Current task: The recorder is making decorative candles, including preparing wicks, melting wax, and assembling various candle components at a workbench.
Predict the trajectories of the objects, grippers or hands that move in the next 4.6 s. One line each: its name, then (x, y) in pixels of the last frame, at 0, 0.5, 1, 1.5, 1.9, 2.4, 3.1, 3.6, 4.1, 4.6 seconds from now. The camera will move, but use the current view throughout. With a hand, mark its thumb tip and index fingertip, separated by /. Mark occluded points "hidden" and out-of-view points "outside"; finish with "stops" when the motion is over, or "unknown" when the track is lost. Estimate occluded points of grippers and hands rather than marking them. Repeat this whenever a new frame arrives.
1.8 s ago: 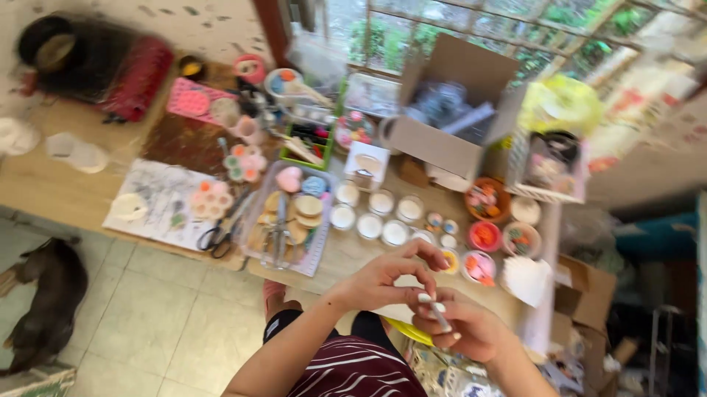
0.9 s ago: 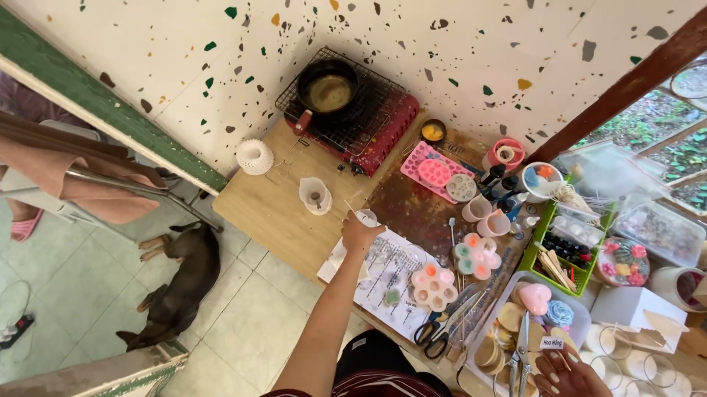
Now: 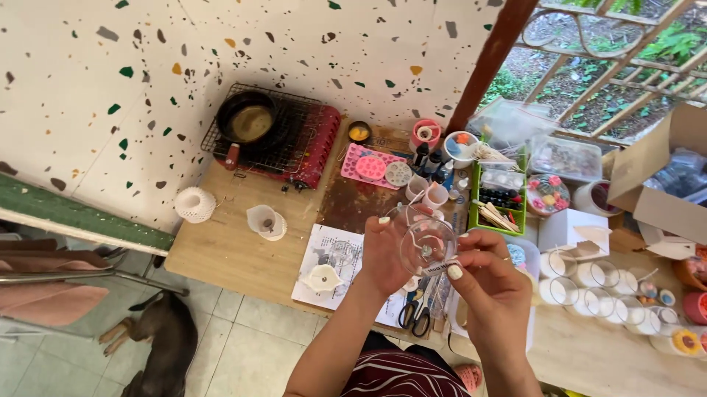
clear glass cup with wick: (425, 241) (440, 259) (440, 270) (353, 205) (319, 235) (326, 242) (324, 235) stops
white printed label sticker: (439, 266) (440, 269) (444, 276) (354, 248) (321, 237) (325, 246) hidden hidden hidden hidden
white printed label sticker: hidden hidden hidden hidden hidden hidden (400, 273) (478, 270) (529, 279) (556, 288)
left hand: (384, 219)/(426, 212) (398, 227)/(441, 221) (399, 234)/(442, 227) (325, 200)/(338, 182) (328, 244)/(318, 218) (327, 262)/(322, 230) (327, 249)/(325, 240) (473, 269)/(477, 264) (538, 289)/(542, 282) (564, 298)/(571, 288)
right hand: (448, 272)/(453, 265) (452, 272)/(458, 264) (421, 280)/(450, 230) (502, 238)/(482, 217) (490, 306)/(488, 296) (400, 310)/(397, 301) (393, 281)/(394, 277) (489, 278)/(492, 274) (550, 300)/(541, 293) (576, 308)/(570, 299)

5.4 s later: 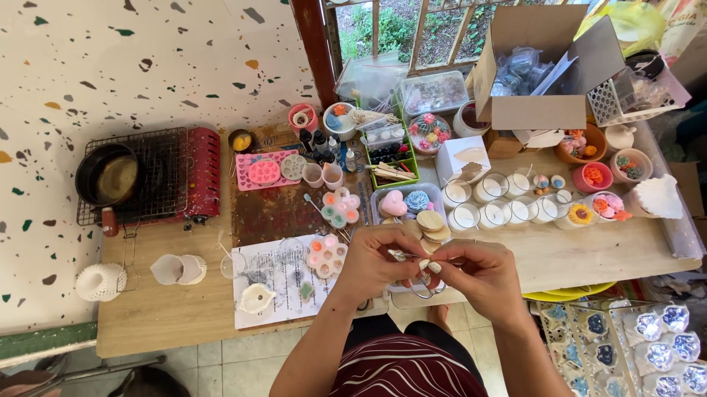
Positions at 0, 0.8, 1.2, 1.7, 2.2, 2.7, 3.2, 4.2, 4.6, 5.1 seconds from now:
white printed label sticker: (404, 256) (416, 257) (422, 256) (423, 255) (427, 256) (441, 250) (503, 245) (657, 194) (702, 185) (483, 251)
left hand: (419, 266)/(421, 255) (427, 268)/(430, 255) (426, 268)/(430, 254) (429, 266)/(430, 254) (428, 265)/(431, 252) (442, 262)/(422, 230) (496, 252)/(497, 242) (639, 190)/(639, 190) (683, 184)/(681, 184) (470, 238)/(472, 237)
right hand: (437, 265)/(434, 259) (445, 266)/(442, 260) (449, 267)/(442, 260) (450, 267)/(444, 261) (453, 266)/(450, 258) (457, 266)/(452, 262) (507, 257)/(503, 252) outside outside/(696, 199) (476, 244)/(470, 241)

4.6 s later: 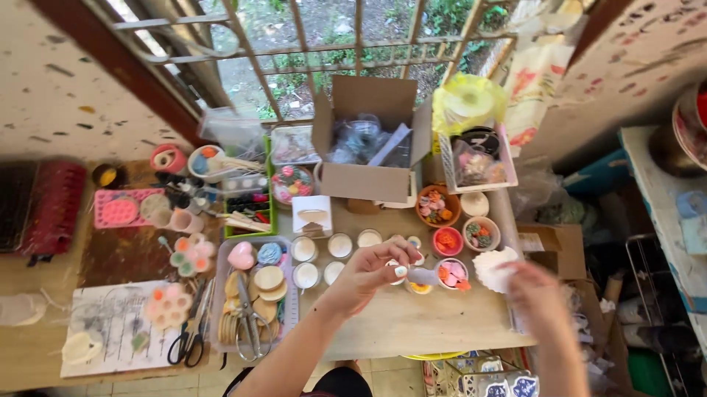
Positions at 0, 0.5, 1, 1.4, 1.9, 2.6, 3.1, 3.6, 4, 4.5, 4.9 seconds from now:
clear glass cup with wick: (71, 319) (71, 319) (71, 319) (73, 314) (38, 315) outside outside outside (28, 310) (127, 258) (97, 263)
white printed label sticker: (420, 276) (217, 333) (49, 365) (120, 336) (107, 327) outside outside outside hidden hidden hidden
left hand: (403, 273)/(406, 272) (163, 329)/(175, 325) (6, 368)/(14, 363) (99, 328)/(77, 297) (2, 335)/(26, 306) outside outside outside (2, 332)/outside (115, 275)/(112, 246) (65, 269)/(45, 246)
right hand: (510, 280)/(501, 268) (223, 321)/(225, 317) (50, 359)/(50, 362) (119, 337)/(121, 342) (101, 328)/(102, 323) outside outside outside (124, 306)/(131, 300) (169, 332)/(177, 325) (126, 320)/(142, 285)

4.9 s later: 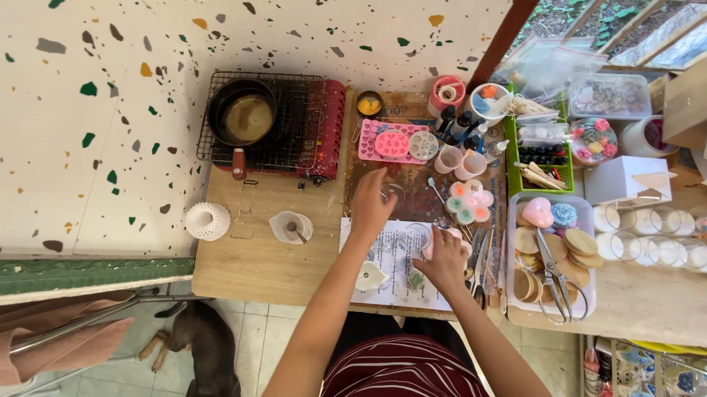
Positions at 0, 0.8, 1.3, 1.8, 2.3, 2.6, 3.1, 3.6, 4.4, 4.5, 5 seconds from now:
clear glass cup with wick: hidden (357, 237) (358, 215) (359, 207) stops
clear glass cup with wick: (416, 237) (432, 198) (429, 202) stops
small mold with green wax: (415, 280) (415, 280) (415, 280) (415, 280) (415, 280) (415, 280) (415, 280) (415, 280) (405, 294) (405, 299) (394, 256)
left hand: (394, 199)/(383, 173) (374, 253)/(344, 222) (368, 228)/(351, 200) (369, 223)/(353, 193) (364, 232)/(346, 206) (340, 276)/(335, 264) (313, 356)/(320, 361) outside (390, 317)/(387, 302) (404, 309)/(401, 298) (385, 266)/(383, 259)
right hand: (415, 258)/(434, 228) (422, 212)/(436, 196) (399, 224)/(397, 219) (400, 221)/(396, 213) (432, 224)/(436, 210) (430, 231)/(434, 211) (385, 268)/(383, 263) (395, 249)/(387, 240) (409, 321)/(408, 289) (413, 333)/(406, 299) (395, 279)/(399, 270)

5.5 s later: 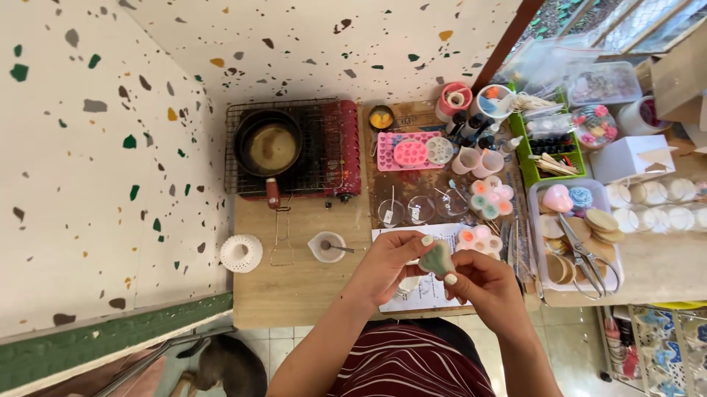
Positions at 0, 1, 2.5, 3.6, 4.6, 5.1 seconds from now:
small mold with green wax: (436, 259) (448, 256) (459, 259) (460, 247) (460, 272) (454, 247)
left hand: (425, 239)/(434, 248) (440, 233)/(451, 242) (461, 271)/(460, 259) (468, 258)/(465, 242) (462, 291)/(471, 268) (458, 266)/(461, 248)
right hand: (449, 277)/(446, 272) (469, 264)/(462, 260) (482, 262)/(468, 259) (489, 258)/(475, 252) (481, 271)/(476, 275) (474, 253)/(468, 253)

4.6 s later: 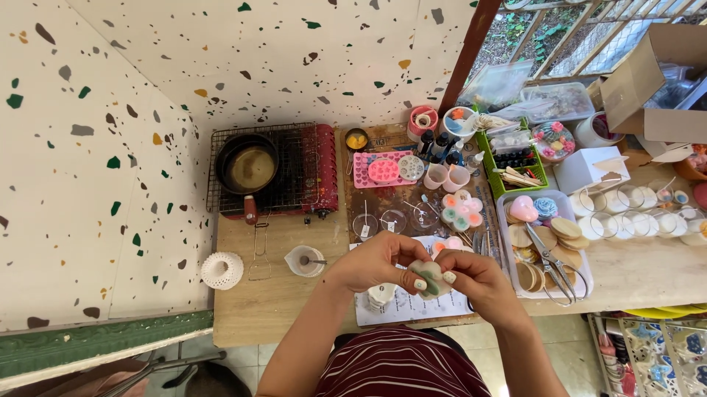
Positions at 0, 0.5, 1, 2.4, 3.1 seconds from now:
small mold with green wax: (428, 278) (423, 255) (426, 254) (427, 229) (421, 232)
left hand: (420, 292)/(431, 271) (419, 270)/(424, 253) (421, 262)/(419, 244) (422, 232)/(425, 222) (413, 233)/(417, 218)
right hand: (444, 275)/(441, 279) (439, 259)/(434, 260) (438, 259)/(433, 252) (433, 245)/(442, 224) (419, 249)/(434, 225)

